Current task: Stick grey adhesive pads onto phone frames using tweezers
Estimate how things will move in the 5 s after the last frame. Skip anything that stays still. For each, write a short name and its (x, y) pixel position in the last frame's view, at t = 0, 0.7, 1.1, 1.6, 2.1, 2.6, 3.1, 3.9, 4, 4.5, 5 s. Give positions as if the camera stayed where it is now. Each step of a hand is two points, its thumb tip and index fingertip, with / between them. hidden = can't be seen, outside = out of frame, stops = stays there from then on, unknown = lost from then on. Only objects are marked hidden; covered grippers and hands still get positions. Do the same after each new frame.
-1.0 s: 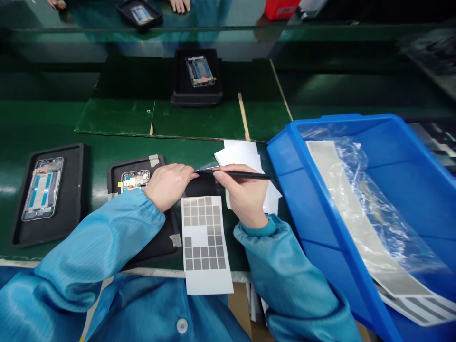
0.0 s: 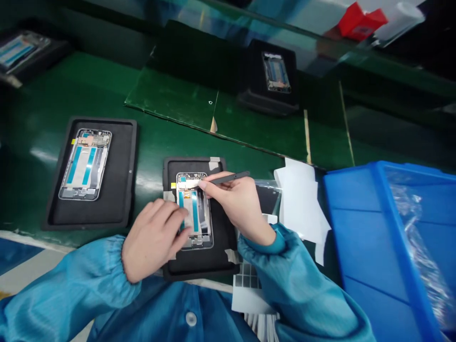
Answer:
black tweezers: (222, 180) (217, 179) (217, 179) (228, 181) (256, 229) (285, 276) (286, 279) (322, 299) (306, 287) (260, 251) (224, 194)
grey adhesive pad: (240, 260) (240, 260) (240, 260) (240, 260) (240, 260) (240, 260) (240, 260) (250, 278) (237, 269) (208, 242) (188, 198)
left hand: (189, 227)/(188, 215) (180, 211)/(180, 189) (180, 210)/(181, 189) (183, 212)/(189, 188) (192, 211)/(193, 196) (240, 258)/(242, 248) (242, 260)/(244, 249) (249, 272)/(246, 272) (235, 263)/(234, 267) (195, 231)/(198, 224) (177, 209)/(179, 193)

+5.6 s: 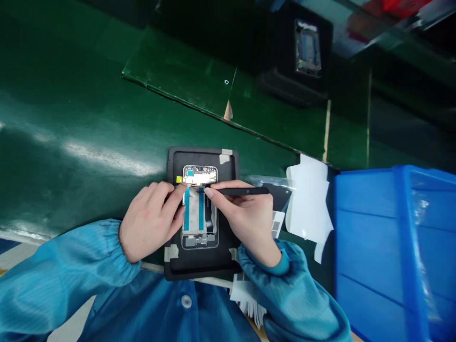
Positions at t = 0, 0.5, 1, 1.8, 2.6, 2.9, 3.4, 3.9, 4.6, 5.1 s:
black tweezers: (235, 191) (234, 192) (233, 190) (305, 249) (360, 211) (353, 214) (350, 216) (351, 212) (360, 213) (369, 214)
taped black tray with phone frame: (203, 212) (203, 212) (203, 212) (201, 214) (15, 82) (33, 119) stops
plain black tray with phone frame: (302, 51) (302, 51) (302, 51) (302, 51) (302, 51) (302, 51) (324, 35) (282, 57) (209, 94) (213, 152)
plain black tray with phone frame: hidden hidden hidden hidden hidden hidden hidden hidden (187, 109) (191, 153)
left hand: (182, 206)/(185, 185) (182, 206)/(185, 186) (185, 209)/(192, 191) (174, 207)/(178, 185) (155, 88)/(145, 81) (286, 116)/(289, 99) (292, 114)/(296, 95) unknown
right hand: (207, 189)/(210, 187) (207, 188)/(210, 188) (207, 188)/(211, 188) (267, 234)/(273, 232) (348, 199)/(337, 195) (348, 204)/(343, 201) (351, 206)/(342, 203) (347, 202)/(339, 200) (346, 199)/(338, 194) (355, 197)/(346, 193)

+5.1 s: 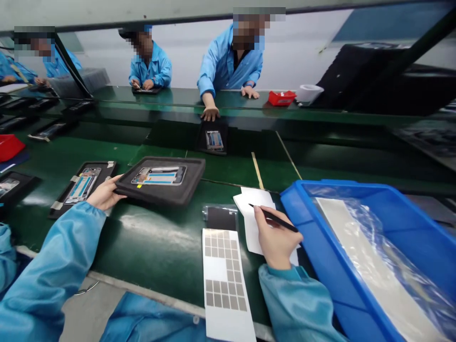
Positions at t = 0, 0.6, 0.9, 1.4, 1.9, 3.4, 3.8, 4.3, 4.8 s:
black tweezers: (274, 219) (264, 253) (261, 275) (260, 275) (259, 274) (187, 228) (177, 220) stops
plain black tray with phone frame: (167, 192) (165, 240) (165, 240) (165, 240) (165, 240) (167, 239) (165, 238) (162, 245) (162, 245)
plain black tray with phone frame: (160, 195) (161, 230) (161, 230) (161, 230) (161, 230) (165, 230) (163, 230) (161, 235) (161, 235)
grey adhesive pad: hidden hidden (234, 266) (234, 266) (234, 266) (164, 232) (157, 225) stops
right hand: (257, 207)/(261, 208) (240, 244)/(242, 243) (239, 270)/(241, 266) (239, 269)/(241, 264) (239, 268)/(240, 264) (171, 229)/(176, 227) (163, 221)/(166, 220) stops

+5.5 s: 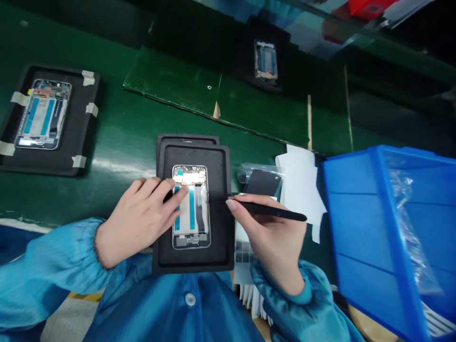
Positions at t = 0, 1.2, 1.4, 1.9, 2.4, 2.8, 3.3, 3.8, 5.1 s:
black tweezers: (265, 210) (333, 201) (331, 202) (333, 200) (327, 196) (323, 195) (333, 193) (235, 183) (221, 179)
left hand: (175, 209)/(186, 190) (267, 172)/(262, 171) (276, 176)/(263, 175) (285, 181)/(265, 177) (276, 178)/(263, 173) (273, 178)/(260, 174) (251, 169)/(245, 155) (171, 193)/(177, 182) (171, 194)/(180, 180)
right hand: (229, 200)/(234, 197) (305, 189)/(308, 184) (303, 190)/(308, 186) (307, 188)/(311, 184) (301, 186)/(309, 181) (300, 185)/(304, 180) (309, 184)/(309, 183) (205, 185)/(209, 184) (195, 178)/(198, 178)

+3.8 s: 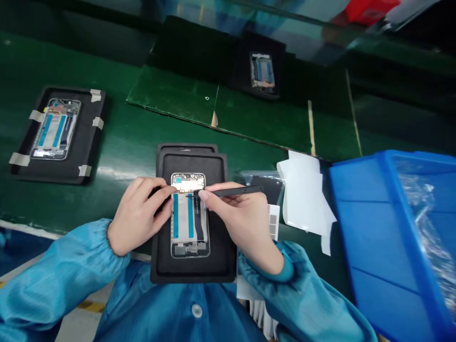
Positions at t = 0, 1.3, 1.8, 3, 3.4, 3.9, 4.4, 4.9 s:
black tweezers: (229, 191) (217, 186) (218, 187) (312, 232) (360, 198) (325, 193) (323, 200) (323, 199)
plain black tray with phone frame: (193, 217) (193, 217) (193, 217) (118, 184) (102, 172) stops
left hand: (169, 201)/(175, 189) (169, 202)/(177, 188) (170, 204)/(181, 188) (82, 187)/(84, 197) (128, 157)/(117, 153) (256, 181)/(258, 176) (270, 180)/(265, 181) (270, 181)/(264, 183)
right hand: (200, 193)/(205, 192) (191, 186)/(195, 185) (191, 187)/(194, 186) (276, 222)/(280, 217) (320, 187)/(329, 182) (300, 185)/(305, 181) (297, 190)/(302, 186) (296, 189)/(301, 185)

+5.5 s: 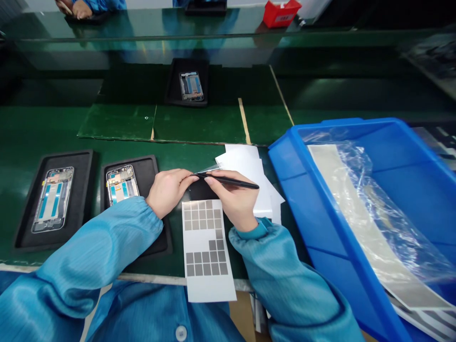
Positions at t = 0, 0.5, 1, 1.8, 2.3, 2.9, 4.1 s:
black tweezers: (228, 181) (230, 177) (215, 177) (149, 189) (147, 190) (148, 190) (238, 236)
plain black tray with phone frame: (134, 205) (134, 205) (133, 207) (138, 221) stops
left hand: (195, 176)/(195, 179) (195, 177)/(191, 177) (113, 213)/(113, 202) (125, 221)/(125, 203) (127, 217)/(123, 197) (127, 218)/(124, 197) (175, 240)/(182, 226)
right hand: (207, 178)/(210, 172) (210, 174)/(213, 171) (196, 174)/(203, 173) (134, 191)/(139, 190) (131, 191)/(135, 191) (132, 191)/(136, 191) (214, 231)/(219, 227)

